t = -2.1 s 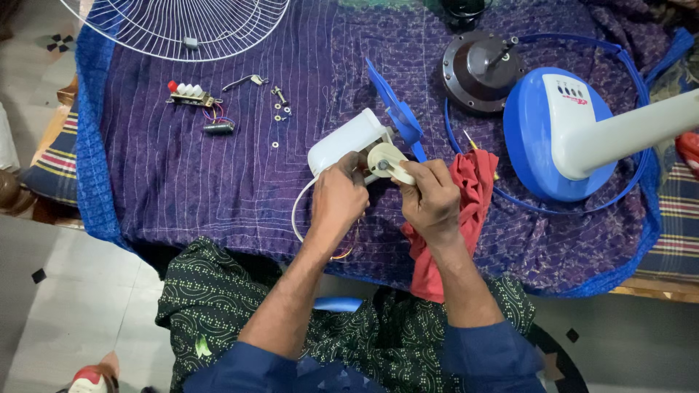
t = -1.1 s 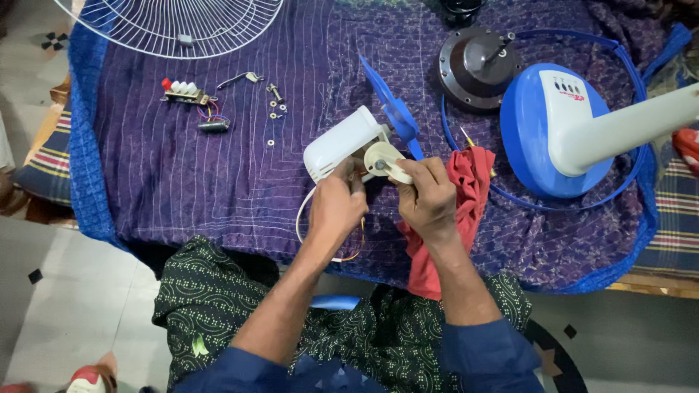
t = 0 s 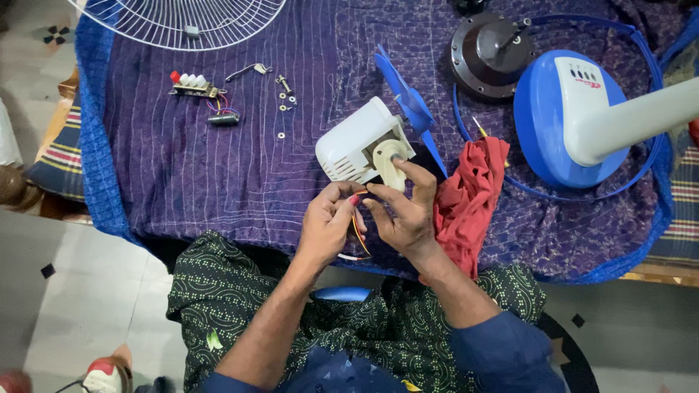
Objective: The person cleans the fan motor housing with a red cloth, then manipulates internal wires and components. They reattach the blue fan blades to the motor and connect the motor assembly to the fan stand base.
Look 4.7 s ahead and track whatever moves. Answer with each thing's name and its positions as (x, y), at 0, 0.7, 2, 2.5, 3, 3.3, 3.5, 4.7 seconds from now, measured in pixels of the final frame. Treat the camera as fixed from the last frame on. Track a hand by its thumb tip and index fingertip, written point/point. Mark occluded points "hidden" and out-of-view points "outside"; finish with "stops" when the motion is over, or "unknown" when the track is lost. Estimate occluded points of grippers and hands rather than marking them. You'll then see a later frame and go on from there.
red, yellow and black wire bundle with white sleeve: (359, 235) (365, 233) (375, 233) (381, 234) (389, 241) stops
left hand: (355, 198)/(362, 191) (363, 202)/(369, 194) (368, 170)/(374, 163) (370, 168)/(375, 161) (375, 173)/(379, 163) (377, 177)/(378, 161) (379, 180)/(379, 159) (373, 172)/(377, 160)
right hand: (367, 198)/(374, 186) (377, 194)/(383, 191) (422, 173)/(425, 166) (416, 175)/(423, 168) stops

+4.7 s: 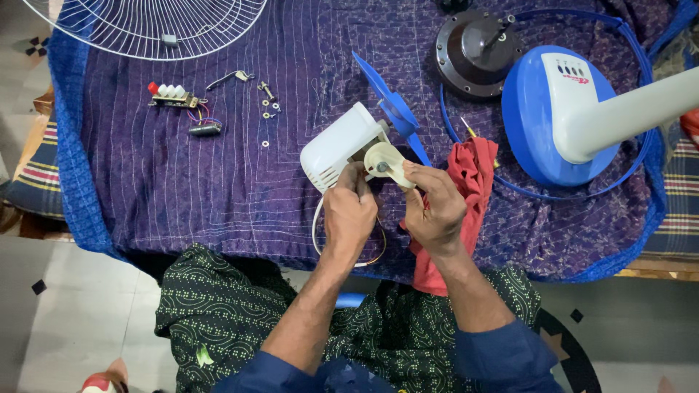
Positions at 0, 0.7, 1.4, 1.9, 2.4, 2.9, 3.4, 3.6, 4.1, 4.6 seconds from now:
red, yellow and black wire bundle with white sleeve: (383, 242) (380, 244) (373, 243) (371, 243) (369, 239) (367, 239) (369, 243) (369, 247) (367, 199) (362, 201)
left hand: (360, 177)/(365, 165) (363, 174)/(374, 164) (363, 174)/(374, 165) (363, 175)/(376, 165) (365, 170)/(374, 162) (363, 174)/(370, 162) (365, 176)/(369, 164) (365, 176)/(369, 165) (376, 204)/(356, 174) (361, 217)/(343, 195)
right hand: (405, 181)/(410, 172) (405, 180)/(411, 174) (409, 179)/(413, 173) (412, 178)/(413, 170) (382, 195)/(387, 194) (376, 180)/(382, 171) (375, 179)/(384, 173) (376, 179)/(383, 175) (390, 175)/(393, 164) (400, 176)/(406, 171)

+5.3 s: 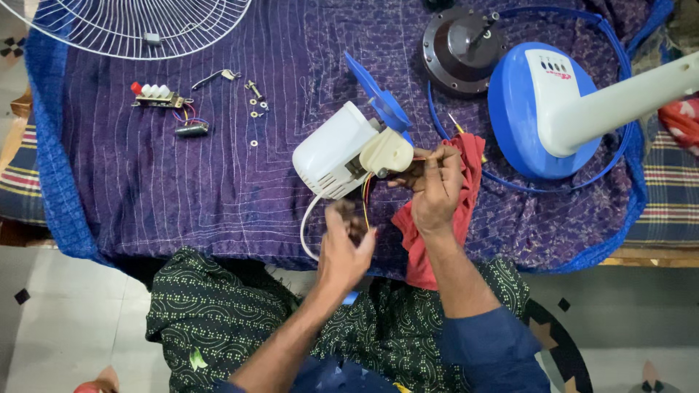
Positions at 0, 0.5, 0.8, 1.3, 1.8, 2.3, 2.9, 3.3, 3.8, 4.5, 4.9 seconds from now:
white fan motor housing with blue blades: (340, 148) (345, 151) (344, 152) (347, 152) (348, 146) (362, 149) stops
red, yellow and black wire bundle with white sleeve: (366, 202) (383, 215) (385, 203) (386, 201) (408, 160) (416, 145) (424, 135) (419, 136) (415, 155) (421, 153) (429, 143)
left hand: (373, 227)/(347, 202) (376, 271)/(380, 259) (375, 242)/(377, 232) (393, 245)/(387, 218) (396, 171)/(389, 119) (380, 164)/(378, 115) (372, 150)/(372, 107) stops
right hand: (435, 158)/(433, 154) (446, 147)/(442, 147) (462, 142)/(458, 140) (459, 140)/(456, 143) (446, 140)/(446, 138) (485, 115)/(498, 117) (450, 156)/(436, 151) (399, 173)/(396, 166) (380, 171)/(380, 174) (380, 157)/(384, 154) (397, 142)/(399, 140)

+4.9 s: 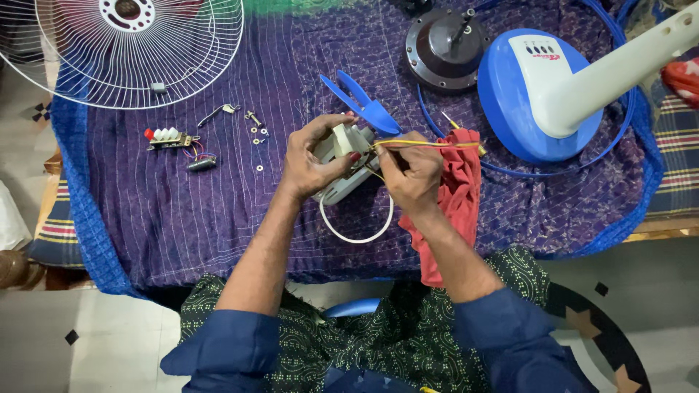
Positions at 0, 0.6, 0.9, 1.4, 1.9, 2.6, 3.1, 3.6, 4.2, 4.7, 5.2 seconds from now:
red, yellow and black wire bundle with white sleeve: (413, 143) (416, 156) (420, 157) (411, 157) (395, 155) (351, 195) (336, 191) (333, 196) (392, 187) (423, 167) (429, 161)
left hand: (356, 158)/(351, 119) (359, 159)/(353, 121) (360, 159)/(355, 122) (352, 159)/(348, 121) (352, 160)/(350, 129) (338, 166)/(312, 121) (353, 225)/(345, 199) (342, 215)/(340, 189) (342, 219)/(339, 154) (343, 189)/(346, 179) (348, 183)/(358, 168)
right hand: (381, 147)/(383, 144) (377, 145)/(377, 146) (384, 142)/(383, 144) (383, 181)/(393, 175) (358, 190)/(361, 187) (354, 179)/(357, 178) (351, 183)/(355, 181) (374, 163)/(355, 136) (383, 159)/(380, 152) (403, 151)/(403, 153) (410, 144)/(410, 147)

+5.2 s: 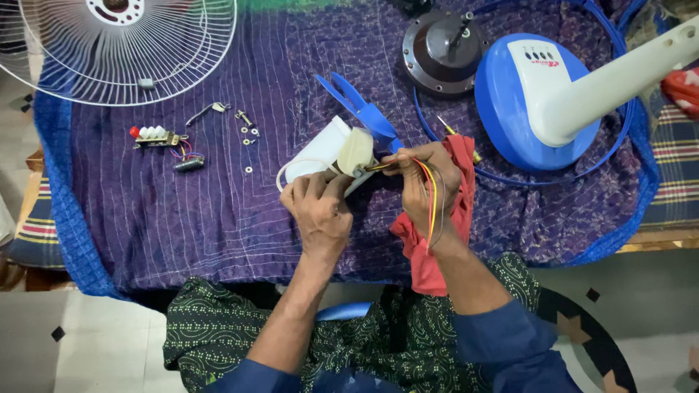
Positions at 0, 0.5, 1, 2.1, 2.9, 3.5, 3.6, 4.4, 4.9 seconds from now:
white fan motor housing with blue blades: (330, 156) (331, 155) (332, 153) (337, 157) (338, 161) (335, 162) (333, 164) (335, 169) (338, 168)
red, yellow and black wire bundle with white sleeve: (422, 169) (434, 158) (441, 165) (371, 246) (368, 266) (332, 256) (332, 260) (356, 273) (415, 249)
left hand: (338, 189)/(349, 174) (341, 189)/(345, 178) (342, 175)/(339, 172) (335, 187)/(332, 176) (361, 197)/(350, 178) (354, 198)/(351, 189) (355, 201)/(352, 195) (365, 220)/(361, 211) (346, 213)/(342, 195)
right hand: (402, 152)/(402, 154) (415, 145)/(413, 146) (414, 152)/(411, 154) (350, 221)/(358, 219) (349, 242)/(354, 233) (365, 197)/(371, 176) (367, 196)/(371, 180) (369, 201)/(360, 194) (373, 198)/(370, 194)

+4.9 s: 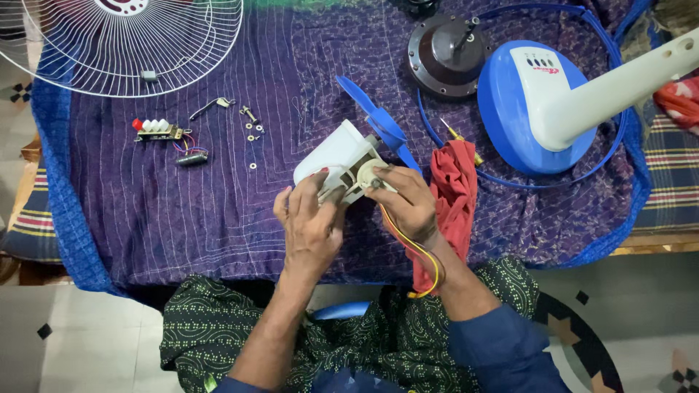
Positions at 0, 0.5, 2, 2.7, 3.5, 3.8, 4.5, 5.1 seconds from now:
white fan motor housing with blue blades: (339, 162) (338, 157) (338, 154) (337, 158) (313, 159) (301, 159) stops
red, yellow and black wire bundle with white sleeve: (413, 243) (417, 252) (431, 241) (443, 237) (408, 200) (383, 158) (373, 120) (375, 133)
left hand: (345, 207)/(342, 189) (349, 193)/(346, 185) (353, 191)/(354, 182) (332, 204)/(347, 185) (318, 190)/(288, 141) (314, 184)/(278, 141) (297, 159)/(273, 129) (306, 155)/(276, 127)
right hand: (373, 192)/(370, 189) (376, 193)/(374, 191) (379, 194)/(387, 195) (378, 185)/(383, 185) (335, 151)/(341, 149) (303, 118)/(311, 116) (298, 124)/(296, 112) (307, 115)/(314, 110)

